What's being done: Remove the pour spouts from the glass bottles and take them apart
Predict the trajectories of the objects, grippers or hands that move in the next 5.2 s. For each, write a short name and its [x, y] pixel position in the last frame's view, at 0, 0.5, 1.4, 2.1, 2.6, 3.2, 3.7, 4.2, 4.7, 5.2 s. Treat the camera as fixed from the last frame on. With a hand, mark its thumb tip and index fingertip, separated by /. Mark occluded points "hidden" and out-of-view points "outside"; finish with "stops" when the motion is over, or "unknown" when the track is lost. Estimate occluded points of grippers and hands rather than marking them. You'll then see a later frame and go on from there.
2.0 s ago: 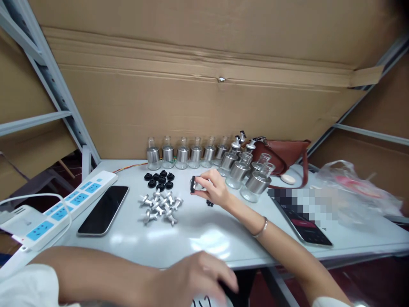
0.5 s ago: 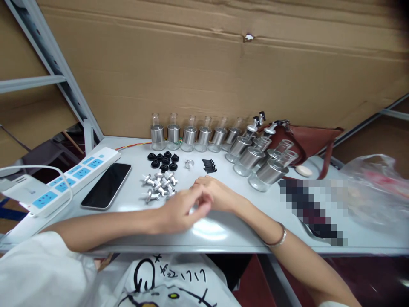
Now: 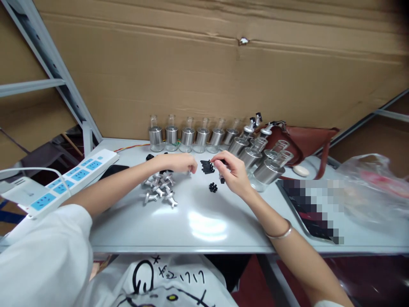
silver metal pour spout: [220, 174] [218, 181] [202, 197] [192, 201] [194, 214] [196, 217] [197, 219] [199, 229] [199, 227] [201, 217]
black round stopper: hidden hidden hidden hidden [187, 217] [189, 218] [195, 226] hidden hidden hidden
black spout lever: hidden hidden [207, 202] [197, 196] [202, 212] [199, 206] [199, 206] [213, 169] [218, 171] [213, 173]
small black spout cap: hidden hidden hidden hidden hidden hidden hidden [203, 218] [203, 216] [210, 209]
silver metal pour spout: [190, 172] [179, 194] [175, 190] stops
left hand: [188, 168]/[193, 175] [189, 190]/[188, 192] [205, 212]/[196, 194] [198, 198]/[195, 209] [212, 232]/[199, 219] [208, 229]/[198, 223] [208, 232]/[197, 234] [207, 238]/[205, 231] [206, 238]/[206, 230] [201, 230]/[203, 214]
right hand: [216, 160]/[212, 166] [212, 165]/[209, 172] [202, 181]/[200, 191] [202, 198]/[201, 196] [198, 223]/[202, 205] [196, 218]/[204, 204] [198, 210]/[199, 202] [219, 160]/[217, 166] [223, 171]/[218, 171] [218, 172]/[216, 169]

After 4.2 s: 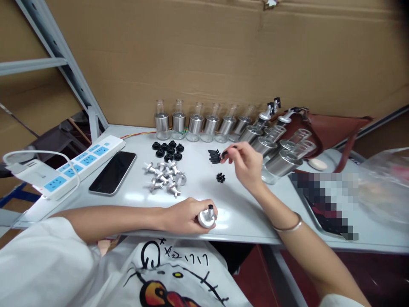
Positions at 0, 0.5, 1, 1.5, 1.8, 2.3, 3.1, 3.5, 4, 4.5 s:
silver metal pour spout: [206, 217] [206, 216] [209, 206] [211, 211] [212, 212] [212, 213] [210, 200] [212, 201] [210, 198] [211, 195]
black spout lever: [224, 158] [227, 161] [222, 163] stops
small black spout cap: [211, 207] [211, 205] [218, 198] [222, 205] [222, 205] [223, 207] [214, 187] [218, 188] [214, 185] [219, 177]
left hand: [214, 227]/[212, 220] [214, 226]/[213, 219] [208, 218]/[210, 204] [207, 223]/[214, 210] [206, 223]/[214, 211] [207, 225]/[216, 212] [216, 214]/[217, 203] [216, 214]/[221, 205] [213, 208]/[219, 199] [215, 207]/[217, 200]
right hand: [231, 148]/[228, 155] [232, 161]/[227, 161] [227, 162]/[225, 159] [226, 165]/[222, 157] [226, 164]/[220, 155] [218, 163]/[214, 160] [215, 191]/[215, 192] [219, 192]/[223, 193] [213, 183]/[220, 189] [207, 177]/[219, 193]

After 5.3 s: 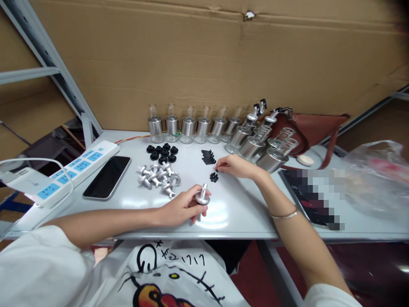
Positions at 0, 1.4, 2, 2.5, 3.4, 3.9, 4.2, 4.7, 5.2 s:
silver metal pour spout: [203, 196] [200, 194] [200, 189] [199, 183] [200, 177] [188, 173] [193, 170] [189, 177] [182, 174]
black round stopper: hidden hidden [196, 194] [192, 182] [187, 178] [181, 155] stops
left hand: [207, 207]/[208, 200] [205, 205]/[206, 195] [205, 198]/[202, 190] [196, 181]/[189, 193] [185, 179]/[175, 179] [176, 151]/[177, 154] [178, 153]/[181, 155] [163, 200]/[161, 169] [167, 199]/[166, 167]
right hand: [219, 169]/[217, 173] [209, 169]/[209, 173] [201, 191]/[213, 189] [200, 182]/[210, 194] [205, 163]/[213, 186] [191, 175]/[191, 176] [196, 176]/[195, 175] [192, 185]/[187, 182] [188, 194]/[181, 183]

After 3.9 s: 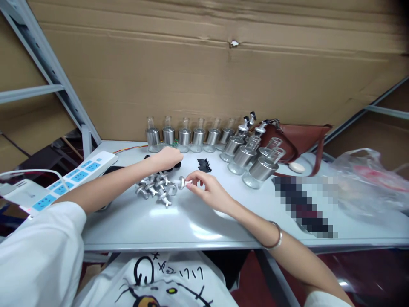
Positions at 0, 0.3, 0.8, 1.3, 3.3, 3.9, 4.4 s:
glass bottle with steel sleeve: [233, 147] [233, 147] [233, 147] [233, 147] [225, 134] [188, 221] [188, 229]
silver pour spout with black stopper: [243, 127] [243, 127] [243, 127] [243, 127] [248, 99] [192, 196] [193, 207]
black spout lever: [247, 120] [247, 120] [247, 120] [247, 120] [254, 89] [192, 182] [191, 195]
left hand: [173, 160]/[174, 163] [175, 163]/[177, 164] [160, 209]/[158, 178] [163, 209]/[164, 176] [194, 225]/[199, 206] [193, 258]/[211, 210] [189, 256]/[203, 222]
right hand: [187, 184]/[187, 185] [192, 185]/[191, 184] [188, 194]/[184, 191] [184, 203]/[178, 192] [241, 105]/[257, 88] [200, 210]/[191, 182] [196, 220]/[187, 191]

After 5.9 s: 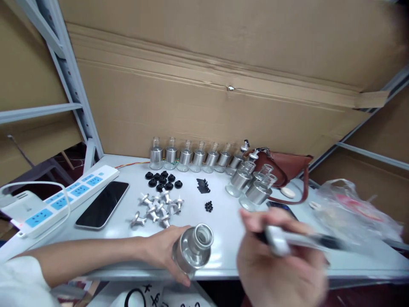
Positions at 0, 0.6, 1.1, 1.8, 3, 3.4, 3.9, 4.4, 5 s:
glass bottle with steel sleeve: hidden [191, 236] [222, 168] [226, 169] [224, 173] stops
silver pour spout with black stopper: [279, 240] [221, 224] [250, 145] hidden [184, 217] [182, 229] [185, 247] [186, 240] [186, 236]
black spout lever: [323, 241] hidden hidden hidden [193, 212] [194, 220] [194, 232] [216, 178] [215, 196]
right hand: [289, 262]/[285, 237] [205, 213]/[201, 219] [233, 146]/[237, 150] [233, 155]/[236, 154] [183, 223]/[187, 216] [184, 234]/[185, 234] [193, 227]/[196, 232] [213, 180]/[216, 182] [222, 196]/[218, 194]

